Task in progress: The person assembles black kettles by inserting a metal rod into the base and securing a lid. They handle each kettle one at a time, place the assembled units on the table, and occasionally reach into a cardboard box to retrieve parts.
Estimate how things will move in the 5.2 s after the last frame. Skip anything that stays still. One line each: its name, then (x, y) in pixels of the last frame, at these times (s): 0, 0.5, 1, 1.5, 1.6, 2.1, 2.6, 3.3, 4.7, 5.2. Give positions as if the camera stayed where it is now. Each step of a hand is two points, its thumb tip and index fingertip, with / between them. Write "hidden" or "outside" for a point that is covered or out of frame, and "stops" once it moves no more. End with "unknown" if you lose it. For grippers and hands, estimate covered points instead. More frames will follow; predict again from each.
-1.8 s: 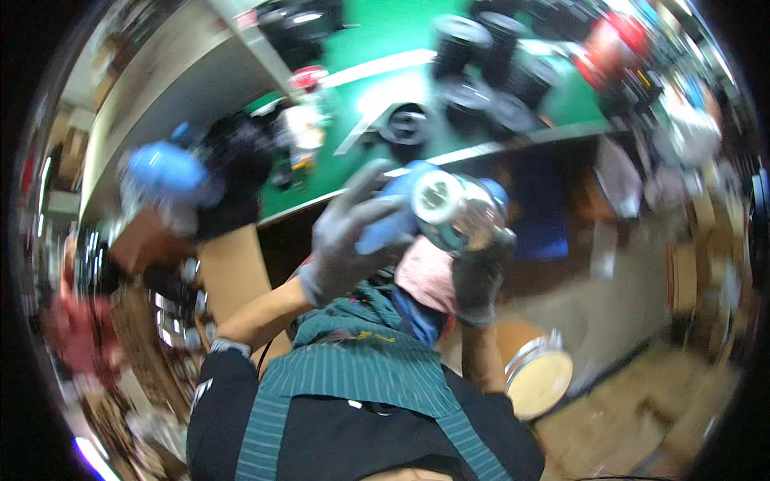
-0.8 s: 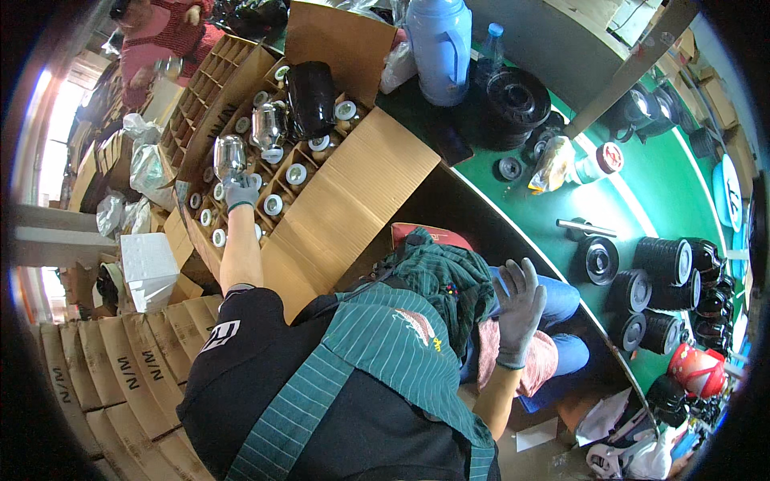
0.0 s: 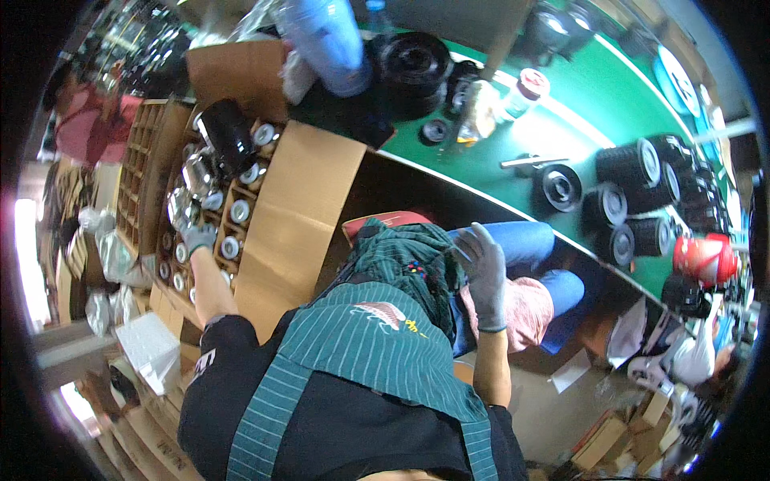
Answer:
black kettle body: (577, 24) (577, 24) (577, 24) (575, 36) (585, 42) (613, 150) (614, 268) (523, 355) (464, 203) (476, 209)
round black base lid: (558, 188) (558, 188) (558, 188) (558, 188) (558, 188) (558, 188) (558, 188) (558, 188) (549, 189) (573, 217)
left hand: (200, 220)/(196, 222) (189, 188)/(184, 186) (574, 93)/(576, 86) (574, 29)/(576, 22) (580, 33)/(585, 26) (594, 99)/(613, 96) (572, 243)/(588, 255) (534, 191)/(546, 191) (452, 198)/(457, 201) (460, 205)/(465, 203)
right hand: (485, 246)/(474, 226) (489, 244)/(476, 224) (549, 328)/(542, 330) (575, 329)/(563, 343) (568, 332)/(557, 345) (545, 315)/(533, 287) (560, 299)/(597, 289) (530, 364)/(542, 355) (565, 200)/(562, 219) (564, 235)/(588, 232)

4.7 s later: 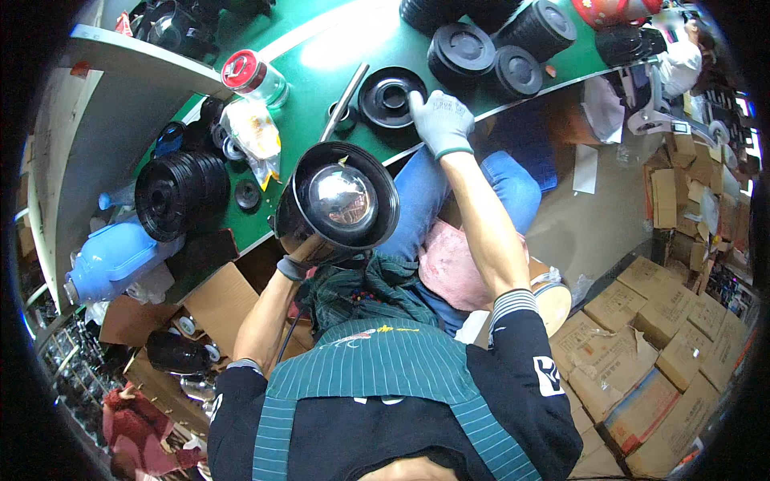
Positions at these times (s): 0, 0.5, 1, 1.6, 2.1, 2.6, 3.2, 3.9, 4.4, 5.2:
black kettle body: (337, 202) (352, 194) (380, 230) (411, 235) (424, 245) (438, 249) (432, 255) (444, 260) (433, 252) (432, 271)
round black base lid: (392, 97) (421, 148) (468, 275) (509, 295) (521, 313) (527, 273) (522, 311) (521, 283) (508, 270) (537, 343)
left hand: (323, 215)/(332, 204) (334, 214)/(340, 198) (347, 214)/(378, 207) (361, 230)/(385, 209) (385, 262)/(408, 234) (367, 206)/(384, 199) (370, 222)/(383, 210) (374, 218)/(385, 187) (358, 217)/(373, 190) (371, 224)/(380, 198)
right hand: (415, 93)/(435, 108) (424, 191)/(452, 150) (434, 335)/(476, 288) (474, 322)/(511, 240) (479, 355)/(522, 270) (543, 258)/(521, 226) (503, 321)/(524, 238) (526, 239)/(507, 205) (514, 234)/(489, 202) (511, 325)/(536, 232)

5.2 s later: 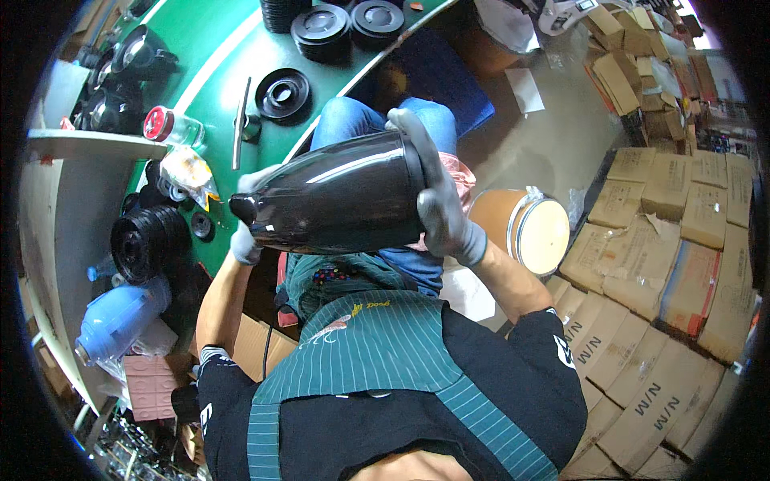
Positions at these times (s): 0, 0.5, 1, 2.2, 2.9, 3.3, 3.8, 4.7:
black kettle body: (333, 195) (412, 162) (372, 225) (372, 225) (372, 225) (372, 225) (372, 225) (392, 170)
round black base lid: (415, 180) (443, 113) (385, 151) (385, 151) (385, 151) hidden hidden (424, 121)
metal T-handle wrench: (243, 123) (243, 123) (248, 109) (379, 165) (365, 206) (357, 179) (352, 179) (221, 152)
left hand: (286, 191)/(288, 168) (356, 210)/(364, 171) (242, 128)/(232, 112) (401, 112)/(410, 152) (355, 157)/(338, 140) (360, 185)/(326, 186) (352, 182)/(333, 190) (240, 179)/(215, 169)
right hand: (421, 202)/(409, 111) (428, 126)/(416, 96) (446, 114)/(404, 96) (398, 270)/(412, 261) (417, 85)/(351, 88) (344, 149)/(354, 154) (351, 168)/(350, 144) (410, 181)/(429, 140)

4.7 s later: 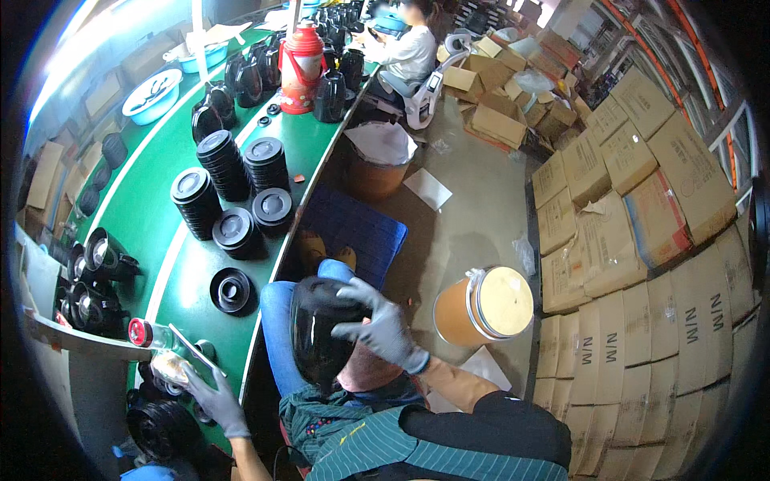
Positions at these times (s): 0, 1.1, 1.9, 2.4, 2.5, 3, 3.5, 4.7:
black kettle body: (322, 331) (156, 199) (164, 202) stops
black kettle body: (111, 257) (111, 257) (125, 246) (234, 319) (254, 322) (274, 369) (282, 398) (280, 382)
round black base lid: (325, 289) (169, 216) (155, 215) hidden hidden hidden hidden hidden
round black base lid: (232, 291) (232, 291) (232, 291) (232, 291) (232, 291) (232, 291) (232, 291) (303, 354)
left hand: (221, 369)/(198, 364) (156, 195)/(141, 183) (135, 275)/(127, 254) (267, 366)/(259, 350) (254, 389)/(236, 370) (277, 407)/(268, 388) (254, 411)/(262, 394) (275, 403)/(277, 388)
right hand: (339, 334)/(340, 297) (348, 306)/(329, 335) (301, 334)/(285, 333) (278, 352)/(262, 334) (294, 355)/(282, 337) (309, 377)/(300, 357) (237, 310)/(230, 290) (342, 391)/(327, 358)

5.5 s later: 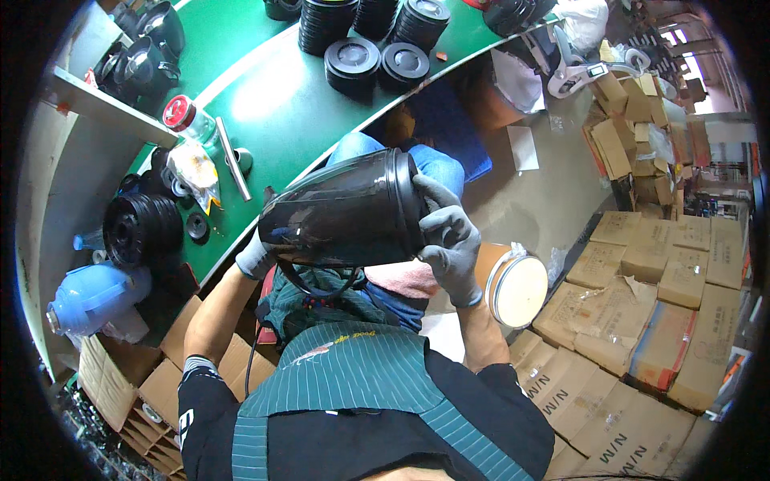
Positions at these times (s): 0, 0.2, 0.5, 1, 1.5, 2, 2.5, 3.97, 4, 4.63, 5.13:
black kettle body: (337, 214) (340, 209) (327, 229) (327, 231) (319, 233) (327, 229) (365, 218) (363, 280) stops
round black base lid: (409, 202) (419, 195) (404, 230) (408, 227) (399, 230) (405, 229) (439, 207) (370, 245) stops
metal T-handle wrench: (235, 159) (235, 159) (235, 159) (235, 159) (235, 159) (235, 159) (235, 159) (227, 151) (225, 149) (405, 177) (394, 211)
left hand: (269, 192)/(306, 197) (274, 198)/(296, 184) (280, 214)/(287, 191) (278, 214)/(289, 194) (280, 207)/(292, 198) (256, 203)/(282, 199) (318, 211)/(318, 177) (238, 171)/(217, 152) (234, 173)/(216, 154) (378, 190)/(383, 164) (393, 231)/(378, 175)
right hand: (421, 261)/(420, 223) (428, 218)/(419, 185) (411, 218)/(399, 203) (413, 213)/(398, 193) (416, 240)/(401, 190) (400, 290)/(414, 180) (449, 206)/(418, 181) (423, 146)/(390, 151) (426, 147)/(391, 150) (467, 192)/(438, 159) (421, 173)/(400, 155)

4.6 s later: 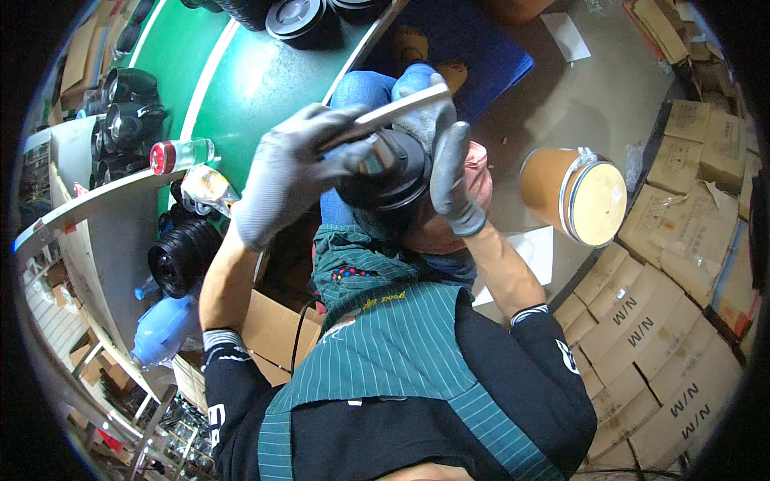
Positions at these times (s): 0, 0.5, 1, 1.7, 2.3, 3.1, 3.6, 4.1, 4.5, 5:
black kettle body: (387, 214) (387, 214) (387, 214) (387, 214) (387, 214) (387, 214) (355, 233) (425, 145) (276, 122) (187, 15)
round black base lid: (391, 171) (391, 171) (391, 171) (391, 171) (391, 171) (391, 171) (345, 188) (471, 91) (317, 66) (210, 24)
metal T-handle wrench: (380, 123) (373, 171) (363, 191) (383, 222) (344, 164) (348, 170) (249, 136) (251, 118) stops
left hand: (351, 152)/(350, 117) (376, 197)/(340, 136) (372, 89)/(416, 115) (277, 93)/(295, 79) (355, 193)/(318, 209) (314, 175)/(308, 182) (257, 156)/(255, 158) (293, 217)/(257, 192) (279, 182)/(248, 172) (199, 18)/(180, 17)
right hand: (467, 117)/(428, 81) (401, 110)/(366, 98) (391, 309)/(411, 293) (419, 79)/(326, 96) (367, 82)/(338, 70) (402, 143)/(388, 119) (358, 223)/(362, 161) (426, 145)/(444, 94) (408, 103)/(372, 114) (421, 101)/(375, 119)

